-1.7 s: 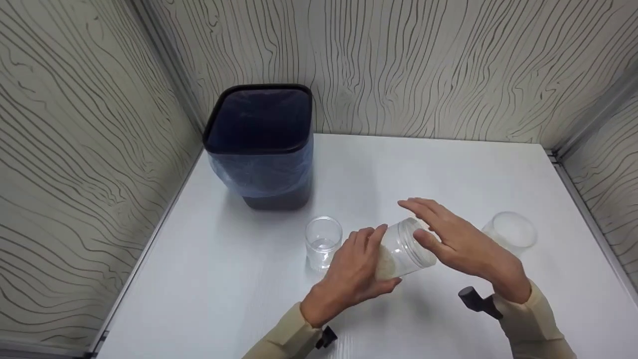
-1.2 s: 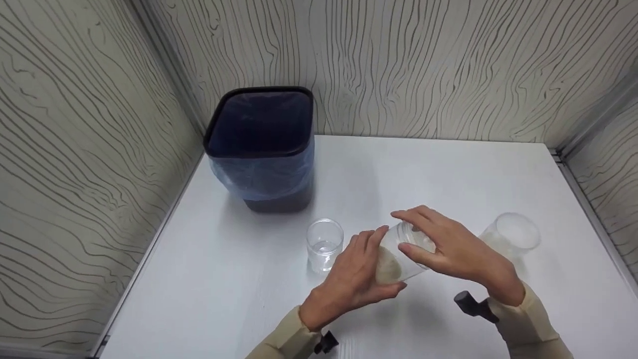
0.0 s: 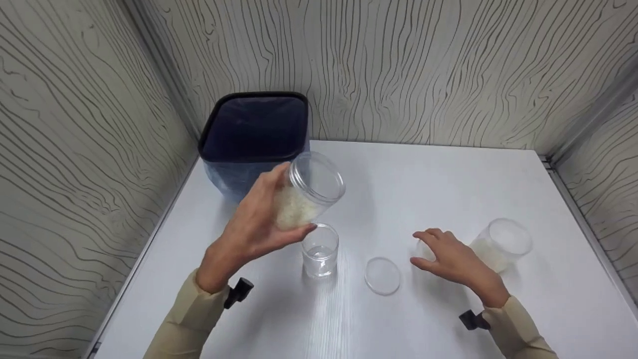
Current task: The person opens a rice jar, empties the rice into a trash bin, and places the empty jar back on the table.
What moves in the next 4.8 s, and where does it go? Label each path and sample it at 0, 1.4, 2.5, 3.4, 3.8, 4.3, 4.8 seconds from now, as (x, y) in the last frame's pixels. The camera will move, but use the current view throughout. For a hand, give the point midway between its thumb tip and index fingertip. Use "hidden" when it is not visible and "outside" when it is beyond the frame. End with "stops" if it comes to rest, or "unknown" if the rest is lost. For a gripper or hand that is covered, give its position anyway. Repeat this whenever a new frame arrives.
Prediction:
clear plastic jar: (307, 192) (228, 100) (233, 114) (234, 122) stops
clear round jar lid: (429, 251) (424, 275) stops
left hand: (310, 206) (232, 115) (236, 125) (237, 134) stops
right hand: (420, 257) (412, 281) (417, 282) stops

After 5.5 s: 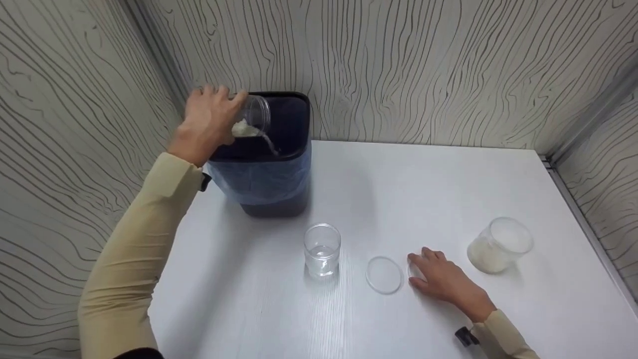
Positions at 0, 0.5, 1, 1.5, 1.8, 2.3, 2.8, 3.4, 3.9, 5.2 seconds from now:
clear plastic jar: (244, 114) (244, 113) (247, 120) (253, 123) (258, 114) (262, 120) (267, 111) (270, 106) (277, 122) (276, 196)
left hand: (245, 128) (246, 124) (253, 126) (264, 128) (267, 123) (267, 127) (270, 123) (274, 116) (279, 134) (283, 208)

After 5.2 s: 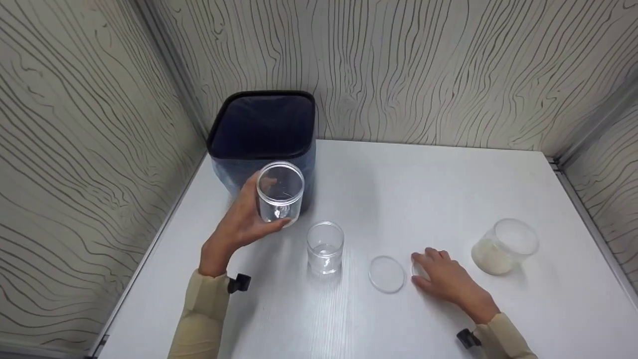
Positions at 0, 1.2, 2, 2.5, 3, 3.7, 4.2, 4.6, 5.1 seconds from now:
clear plastic jar: (280, 193) (282, 230) (280, 234) stops
clear plastic jar: (504, 247) (504, 247) (504, 247) (504, 247) (504, 247) (500, 247) (464, 237) (435, 239) (407, 251)
clear round jar lid: (516, 236) (516, 236) (516, 236) (516, 236) (516, 236) (513, 235) (487, 227) (460, 231) (424, 243)
left hand: (287, 205) (287, 238) (285, 241) (286, 232) (295, 227) (313, 218) (359, 228) (393, 250) (417, 263)
right hand: (422, 275) (422, 275) (422, 272) (452, 241) (494, 232) (503, 234) (478, 228) (451, 233) (414, 249)

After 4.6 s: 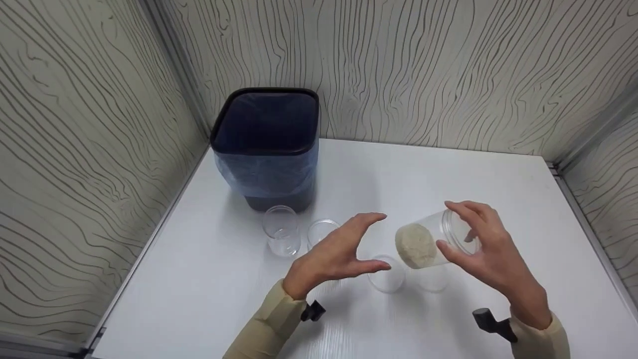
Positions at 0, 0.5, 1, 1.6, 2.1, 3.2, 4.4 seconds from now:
clear plastic jar: (435, 239) (408, 251) (407, 250) (400, 254) (396, 250) (394, 248) (394, 262)
clear round jar lid: (461, 232) (425, 243) (423, 241) (415, 249) (408, 243) (408, 240) (412, 257)
left hand: (393, 249) (416, 262) (419, 259) (413, 264) (410, 255) (404, 256) (401, 271)
right hand: (451, 234) (414, 249) (415, 241) (408, 251) (400, 236) (404, 237) (405, 256)

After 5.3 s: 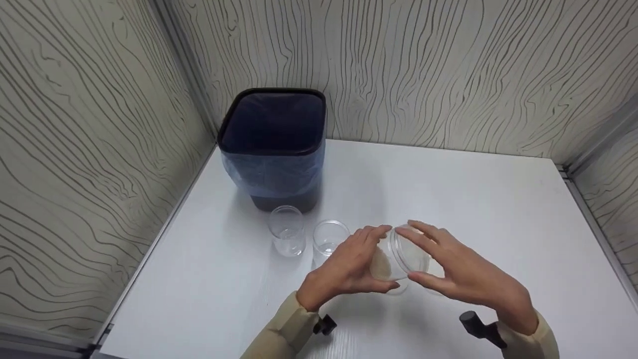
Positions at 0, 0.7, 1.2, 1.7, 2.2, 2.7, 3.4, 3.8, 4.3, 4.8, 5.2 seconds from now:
clear plastic jar: (395, 256) (397, 254) (383, 232) (358, 199) (329, 176) (294, 150) (261, 118) (252, 111) (244, 104) (241, 103) (240, 100)
clear round jar lid: (411, 251) (415, 248) (442, 231) (460, 228) (472, 241) (478, 256) (483, 268) (482, 271) stops
left hand: (402, 264) (409, 263) (392, 244) (366, 211) (336, 187) (302, 162) (269, 131) (259, 124) (251, 118) (248, 114) (248, 112)
right hand: (411, 259) (408, 249) (442, 231) (461, 225) (469, 241) (473, 258) (474, 271) stops

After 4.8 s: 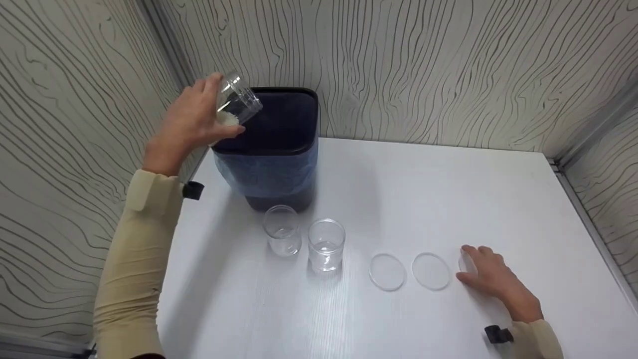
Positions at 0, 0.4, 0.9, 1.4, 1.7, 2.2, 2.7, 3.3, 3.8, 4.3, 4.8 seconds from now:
left hand: (240, 114) (239, 112) (240, 114) (243, 118) (244, 119) stops

